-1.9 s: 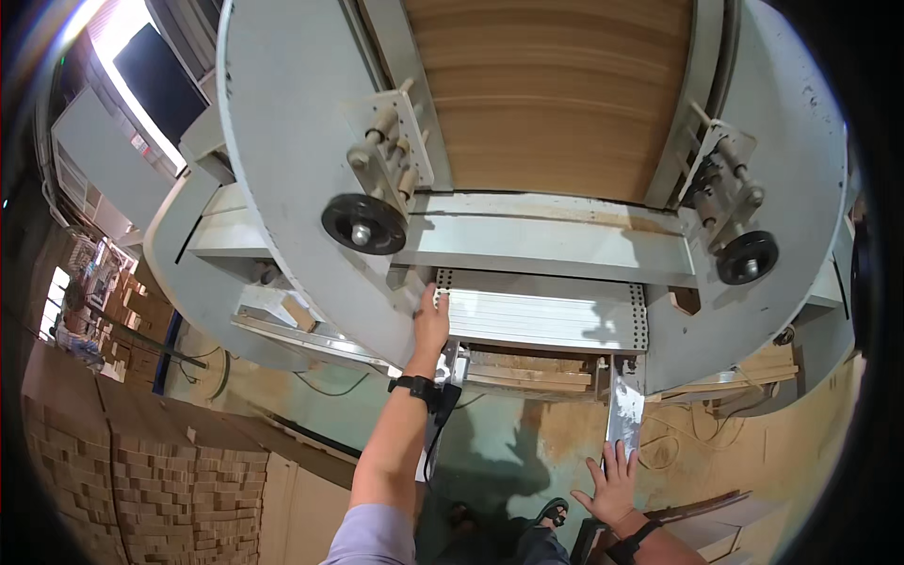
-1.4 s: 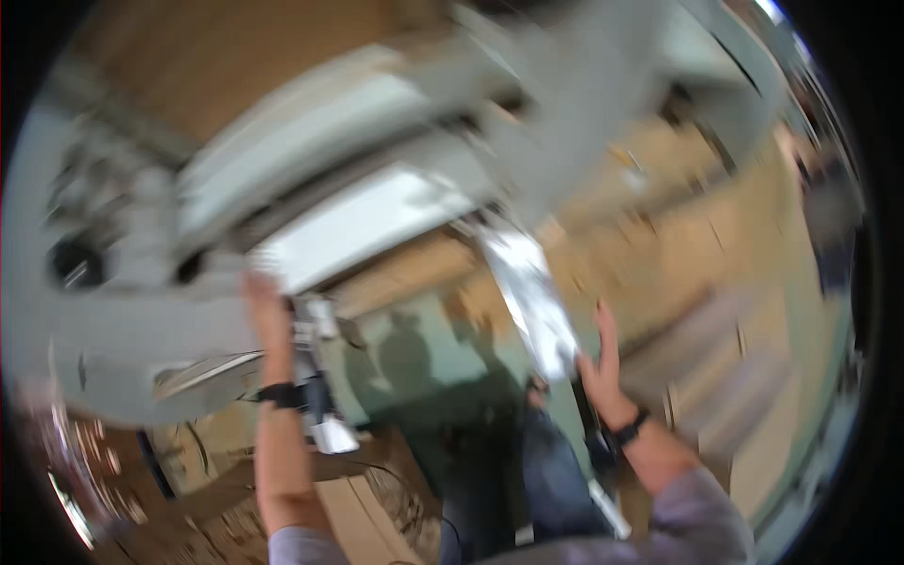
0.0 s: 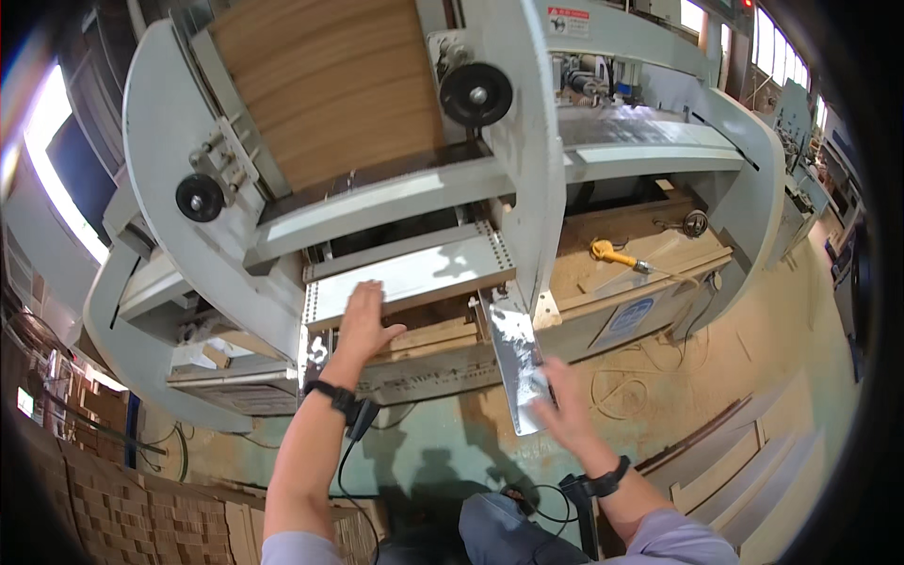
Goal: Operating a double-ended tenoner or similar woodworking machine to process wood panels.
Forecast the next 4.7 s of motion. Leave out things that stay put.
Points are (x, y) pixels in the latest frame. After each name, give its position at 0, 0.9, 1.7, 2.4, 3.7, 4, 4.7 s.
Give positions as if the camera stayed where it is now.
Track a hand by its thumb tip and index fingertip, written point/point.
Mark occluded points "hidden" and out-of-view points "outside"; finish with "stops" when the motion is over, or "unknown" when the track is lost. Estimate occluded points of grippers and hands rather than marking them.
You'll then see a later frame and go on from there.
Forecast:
bundle of white-edged wood panels: (410, 278) (409, 273) (391, 496) (465, 527) hidden (404, 456) outside
left hand: (400, 328)/(378, 285) (415, 309)/(402, 262) (431, 500)/(384, 462) (480, 551)/(531, 551) outside outside outside
right hand: (534, 404)/(543, 372) (503, 412)/(512, 377) (516, 436)/(507, 393) (525, 526)/(501, 512) unknown

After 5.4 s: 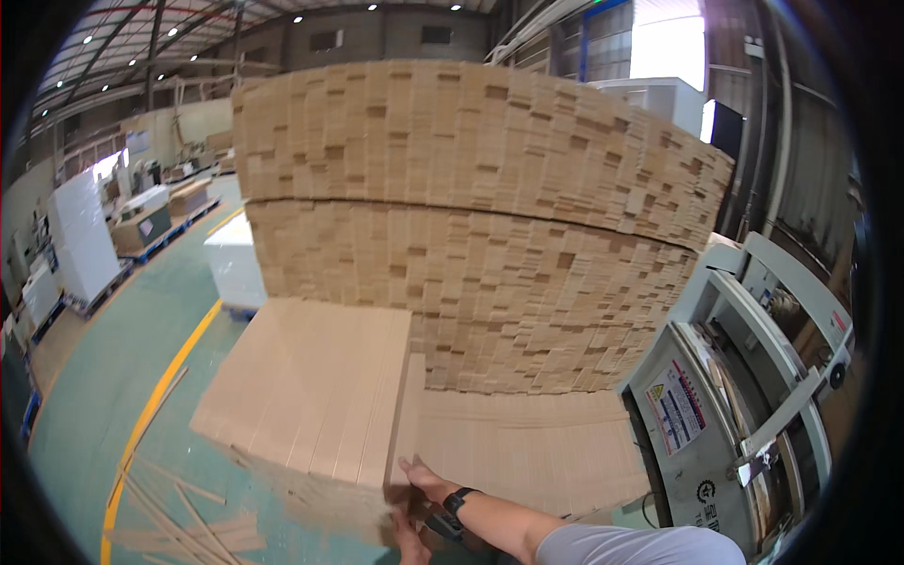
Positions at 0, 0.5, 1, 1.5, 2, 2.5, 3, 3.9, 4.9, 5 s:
bundle of white-edged wood panels: (408, 421) (430, 428) stops
left hand: (399, 512)/(403, 508) (404, 514)/(407, 505) (513, 525)/(526, 534) outside (672, 505)/(672, 513) (659, 495)/(656, 502) (667, 498)/(664, 500) (657, 492)/(653, 496) stops
right hand: (405, 459)/(412, 458) (535, 494)/(522, 504) (769, 540)/(771, 536) outside/(748, 564) unknown

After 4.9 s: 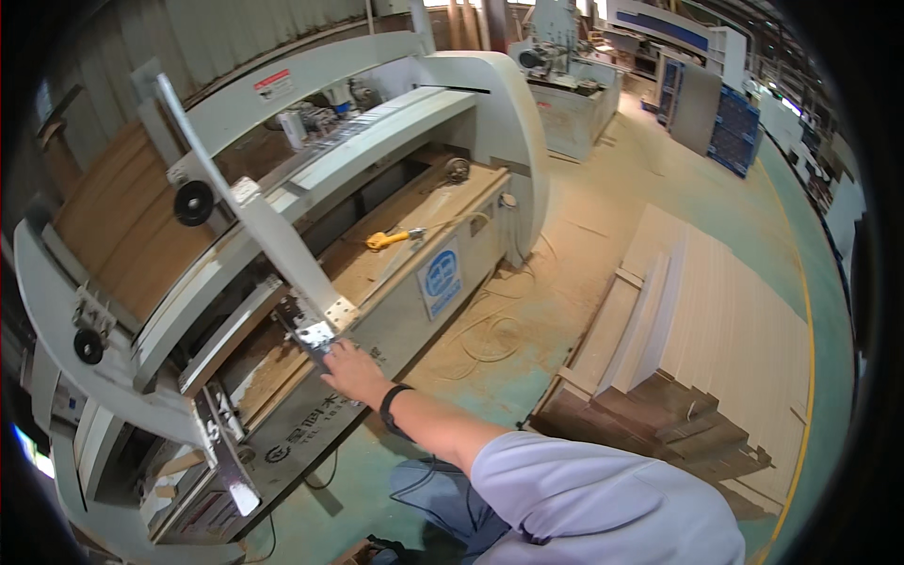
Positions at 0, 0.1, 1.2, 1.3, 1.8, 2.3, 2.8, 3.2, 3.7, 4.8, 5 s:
left hand: outside outside (322, 559)/(329, 553) (322, 559)/(329, 553) (320, 557)/(328, 551) (321, 556)/(329, 551) (321, 555)/(327, 550) (319, 554)/(327, 551) (325, 562)/(329, 557) stops
right hand: (326, 378)/(333, 363) (324, 378)/(329, 365) (342, 356)/(342, 342) (341, 356)/(341, 342) (344, 351)/(343, 337) (343, 353)/(343, 340) (344, 353)/(344, 339) (343, 351)/(343, 339) (339, 364)/(340, 349) stops

